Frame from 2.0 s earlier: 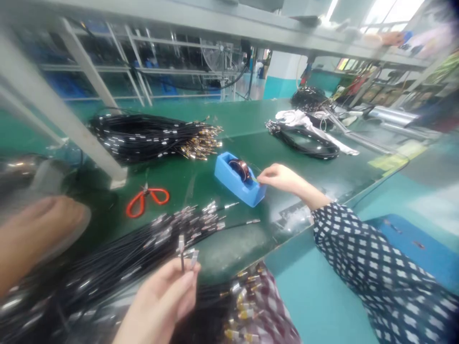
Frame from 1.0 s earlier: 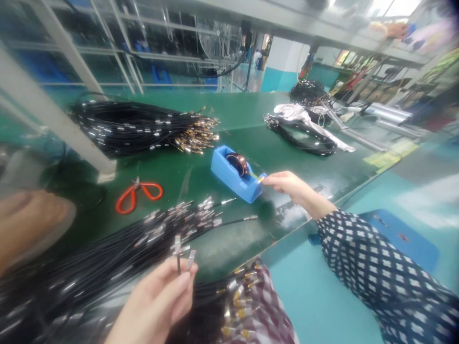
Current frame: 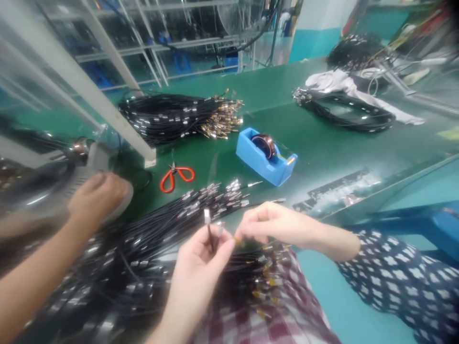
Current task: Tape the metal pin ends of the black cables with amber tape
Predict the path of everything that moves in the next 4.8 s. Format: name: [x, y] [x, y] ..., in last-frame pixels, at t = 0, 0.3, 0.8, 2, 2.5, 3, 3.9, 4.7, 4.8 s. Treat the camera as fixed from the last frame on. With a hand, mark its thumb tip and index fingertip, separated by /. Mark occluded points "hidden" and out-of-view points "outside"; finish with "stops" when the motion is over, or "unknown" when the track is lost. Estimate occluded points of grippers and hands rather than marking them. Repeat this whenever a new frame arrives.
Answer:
black cable with metal pin end: [219, 232] [217, 231] [217, 225] [214, 227] [213, 228] [213, 228] [207, 226] [208, 230] [209, 232]
black cable with metal pin end: [210, 234] [208, 230] [205, 224] [203, 225] [202, 226] [202, 226] [190, 231] [192, 233] [190, 235]
piece of amber tape: [238, 240] [237, 235] [227, 232] [214, 229] [213, 230] [213, 228] [208, 227] [208, 230] [209, 233]
left hand: [238, 237]/[228, 243] [232, 230]/[225, 237] [218, 230]/[216, 229] [216, 232]/[215, 227] [215, 232]/[214, 225] [215, 232]/[214, 228] [213, 231]/[211, 238] [218, 235]/[212, 238] [218, 236]/[211, 243]
right hand: [239, 232]/[238, 245] [234, 227]/[230, 228] [227, 230]/[234, 235] [214, 227]/[222, 234] [213, 228]/[221, 236] [213, 227]/[221, 234] [213, 225]/[212, 227] [210, 228]/[216, 233] [210, 232]/[217, 235]

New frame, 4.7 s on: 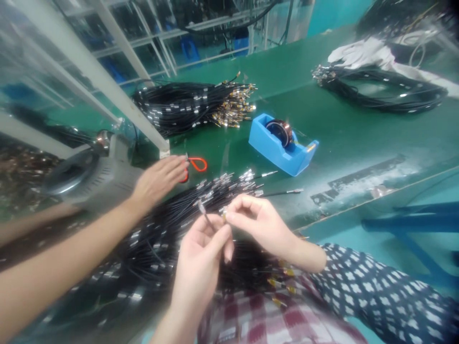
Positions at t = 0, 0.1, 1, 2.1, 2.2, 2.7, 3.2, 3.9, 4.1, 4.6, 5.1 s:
black cable with metal pin end: [224, 218] [224, 220] [239, 225] hidden hidden hidden hidden hidden hidden hidden hidden
black cable with metal pin end: [208, 220] [206, 222] [224, 240] [246, 225] [245, 225] [246, 224] [244, 228] [245, 227] [236, 224] [251, 225] [253, 224]
piece of amber tape: hidden hidden hidden hidden hidden [309, 147] [310, 162] [265, 230] [261, 227] [256, 222] [254, 224]
left hand: [234, 223]/[227, 226] [233, 224]/[226, 230] [254, 232]/[252, 234] [251, 228]/[250, 236] [251, 228]/[250, 236] [252, 227]/[252, 236] [250, 227]/[251, 237] [262, 230]/[256, 235] [255, 224]/[250, 231] [252, 229]/[248, 213] [254, 232]/[250, 215]
right hand: [225, 216]/[231, 221] [226, 219]/[232, 223] [228, 209]/[236, 216] [307, 139]/[305, 145] [310, 140]/[308, 146] [313, 148]/[312, 152] [313, 162]/[311, 165] [267, 223]/[264, 235] [264, 211]/[256, 218] [259, 222]/[264, 228] [257, 221]/[261, 228]

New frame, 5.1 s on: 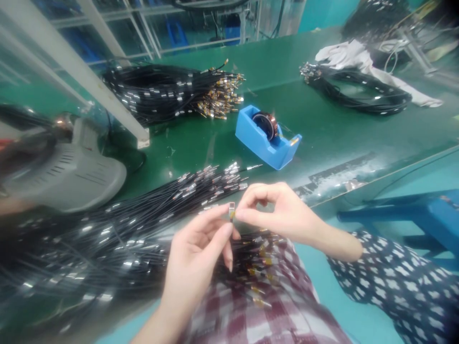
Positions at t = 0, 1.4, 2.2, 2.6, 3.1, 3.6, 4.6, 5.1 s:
black cable with metal pin end: [232, 216] [222, 214] [223, 216] [228, 230] [250, 277] hidden hidden hidden
pair of black cables with metal pin ends: hidden hidden hidden hidden hidden hidden [193, 207] [167, 208]
piece of amber tape: [233, 216] [225, 212] [223, 215] [227, 227] hidden hidden hidden hidden
left hand: [233, 224]/[231, 207] [229, 217]/[224, 224] [230, 218]/[227, 228] [235, 233]/[230, 243] [259, 294]/[261, 297] [174, 202]/[177, 189] [186, 212]/[191, 204] [174, 207]/[176, 201]
right hand: [237, 213]/[240, 220] [235, 200]/[229, 205] [223, 211]/[227, 217] [225, 231]/[230, 231] [242, 259]/[239, 263] [234, 207]/[236, 210] [198, 205]/[192, 207] [194, 201]/[196, 203]

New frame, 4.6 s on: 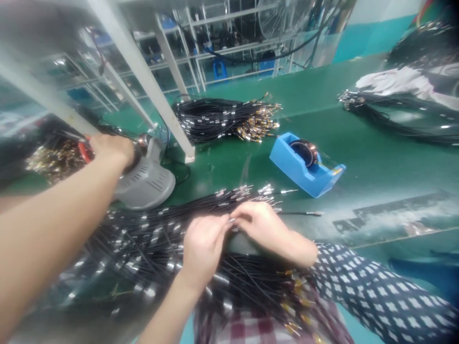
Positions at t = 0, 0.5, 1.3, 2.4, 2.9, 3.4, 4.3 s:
pair of black cables with metal pin ends: [231, 222] [211, 219] [223, 222] [224, 221] [247, 248] [250, 237] [233, 227]
left hand: [225, 226]/[229, 219] [217, 220]/[219, 214] [220, 221]/[226, 222] [223, 222]/[226, 221] [246, 244]/[253, 244] [248, 249]/[254, 240] [242, 237]/[242, 239]
right hand: [235, 221]/[230, 222] [231, 216]/[232, 218] [257, 216]/[256, 212] [256, 223]/[252, 221] [254, 245]/[245, 236] [261, 247]/[250, 227] [232, 231]/[230, 220]

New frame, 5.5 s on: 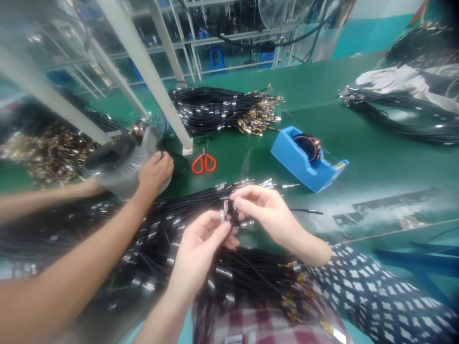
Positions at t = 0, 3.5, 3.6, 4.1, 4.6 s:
pair of black cables with metal pin ends: [227, 216] [222, 226] [227, 222] [228, 228] [218, 225]
piece of amber tape: hidden [330, 181] [309, 196] [247, 228] [246, 223]
left hand: [232, 221]/[232, 224] [240, 231]/[233, 223] [243, 229]/[235, 224] [244, 230]/[242, 226] [237, 224]/[232, 229]
right hand: [232, 203]/[231, 200] [333, 182]/[330, 185] [309, 194]/[308, 199] [251, 221]/[246, 233] [248, 210]/[240, 214]

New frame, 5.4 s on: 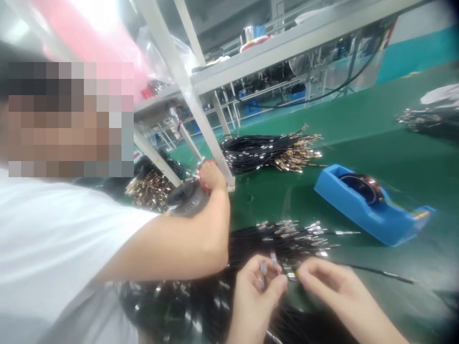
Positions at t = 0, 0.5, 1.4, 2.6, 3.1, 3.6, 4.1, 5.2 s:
pair of black cables with metal pin ends: [268, 272] [271, 273] [275, 279] [268, 271] [273, 270] [271, 281] [290, 281] [288, 270]
piece of amber tape: [292, 275] [290, 270] [287, 270] [281, 265] [285, 268] hidden hidden hidden
left hand: [289, 273]/[280, 273] [286, 275]/[280, 259] [290, 279]/[281, 261] [285, 272]/[279, 275] [288, 269]/[288, 288] [296, 282]/[290, 295] [309, 301]/[302, 289] [294, 293]/[285, 279]
right hand: [296, 271]/[299, 286] [293, 270]/[297, 279] [286, 270]/[291, 277] [286, 265]/[288, 268] [285, 264]/[289, 271] [284, 275]/[294, 286] [319, 292]/[321, 314] [424, 206]/[418, 212]

